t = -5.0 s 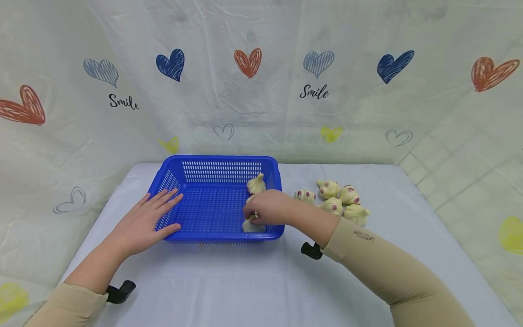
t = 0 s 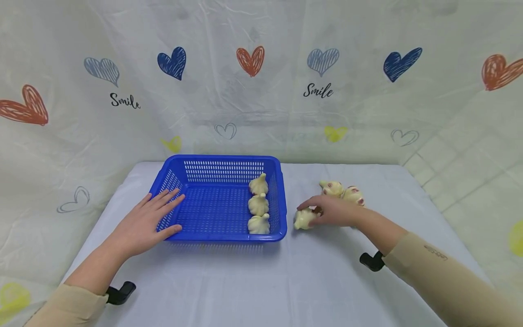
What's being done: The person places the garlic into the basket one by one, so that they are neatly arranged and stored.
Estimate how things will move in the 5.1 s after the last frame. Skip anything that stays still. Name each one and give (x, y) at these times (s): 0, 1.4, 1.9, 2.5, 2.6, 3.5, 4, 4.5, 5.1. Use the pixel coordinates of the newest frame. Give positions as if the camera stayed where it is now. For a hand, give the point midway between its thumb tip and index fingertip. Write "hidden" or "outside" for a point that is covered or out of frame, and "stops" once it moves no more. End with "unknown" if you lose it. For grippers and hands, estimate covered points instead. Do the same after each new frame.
white garlic bulb: (305, 219) (311, 226) (311, 227) (313, 228) (313, 227) (316, 220) (310, 202) (282, 177) (247, 171)
right hand: (311, 219) (322, 222) (322, 226) (323, 225) (322, 223) (327, 214) (322, 193) (293, 167) (253, 162)

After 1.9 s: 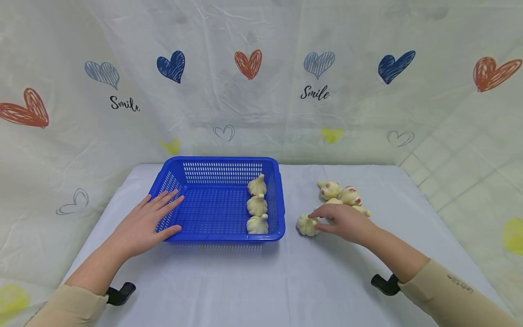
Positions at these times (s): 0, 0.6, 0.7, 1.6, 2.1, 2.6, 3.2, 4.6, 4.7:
white garlic bulb: (308, 225) (311, 226) (310, 225) (314, 218) (308, 200) (280, 176) (246, 172) (236, 185) (236, 186)
right hand: (320, 226) (320, 224) (320, 223) (324, 214) (319, 193) (291, 167) (251, 163) (241, 177) (241, 177)

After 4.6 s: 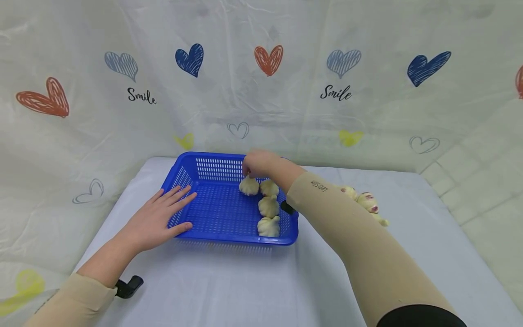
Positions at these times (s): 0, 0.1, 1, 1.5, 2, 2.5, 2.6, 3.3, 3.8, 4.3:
right hand: (254, 177) (255, 176) (255, 177) (260, 167) (284, 167) (324, 190) (332, 196) (353, 212) (352, 217) (346, 220)

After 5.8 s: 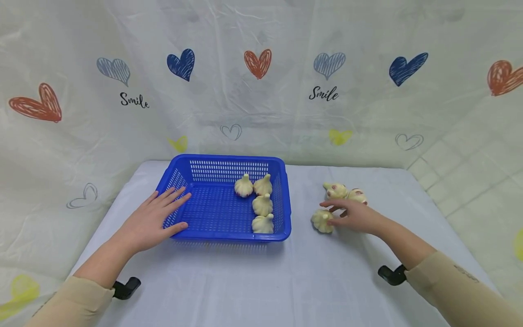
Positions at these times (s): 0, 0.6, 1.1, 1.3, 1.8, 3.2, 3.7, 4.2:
white garlic bulb: (323, 221) (323, 222) (324, 222) (324, 218) (318, 203) (241, 191) (239, 199) (241, 203)
right hand: (332, 216) (330, 221) (331, 219) (332, 216) (328, 199) (245, 184) (243, 192) (245, 197)

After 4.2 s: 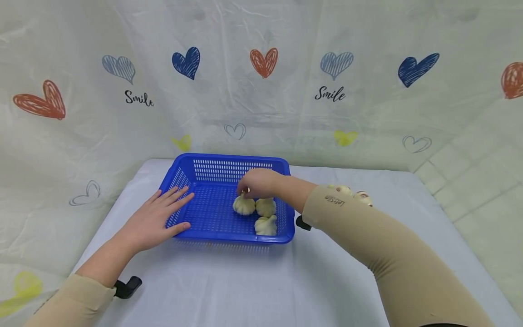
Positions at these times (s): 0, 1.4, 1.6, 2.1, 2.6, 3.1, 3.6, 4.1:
right hand: (248, 198) (248, 197) (248, 196) (258, 183) (289, 186) (332, 198) (369, 208) (382, 221)

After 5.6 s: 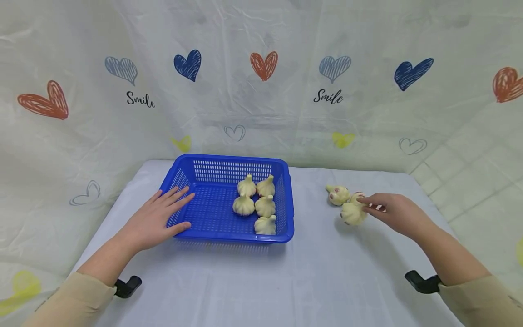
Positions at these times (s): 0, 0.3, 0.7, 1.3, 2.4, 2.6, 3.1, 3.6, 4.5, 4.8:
white garlic bulb: (353, 213) (341, 204) (321, 197) (284, 189) (243, 214) (242, 220) (243, 224) stops
right hand: (371, 209) (359, 201) (336, 188) (294, 182) (248, 209) (247, 213) (250, 218) (248, 217) (274, 194) (302, 193)

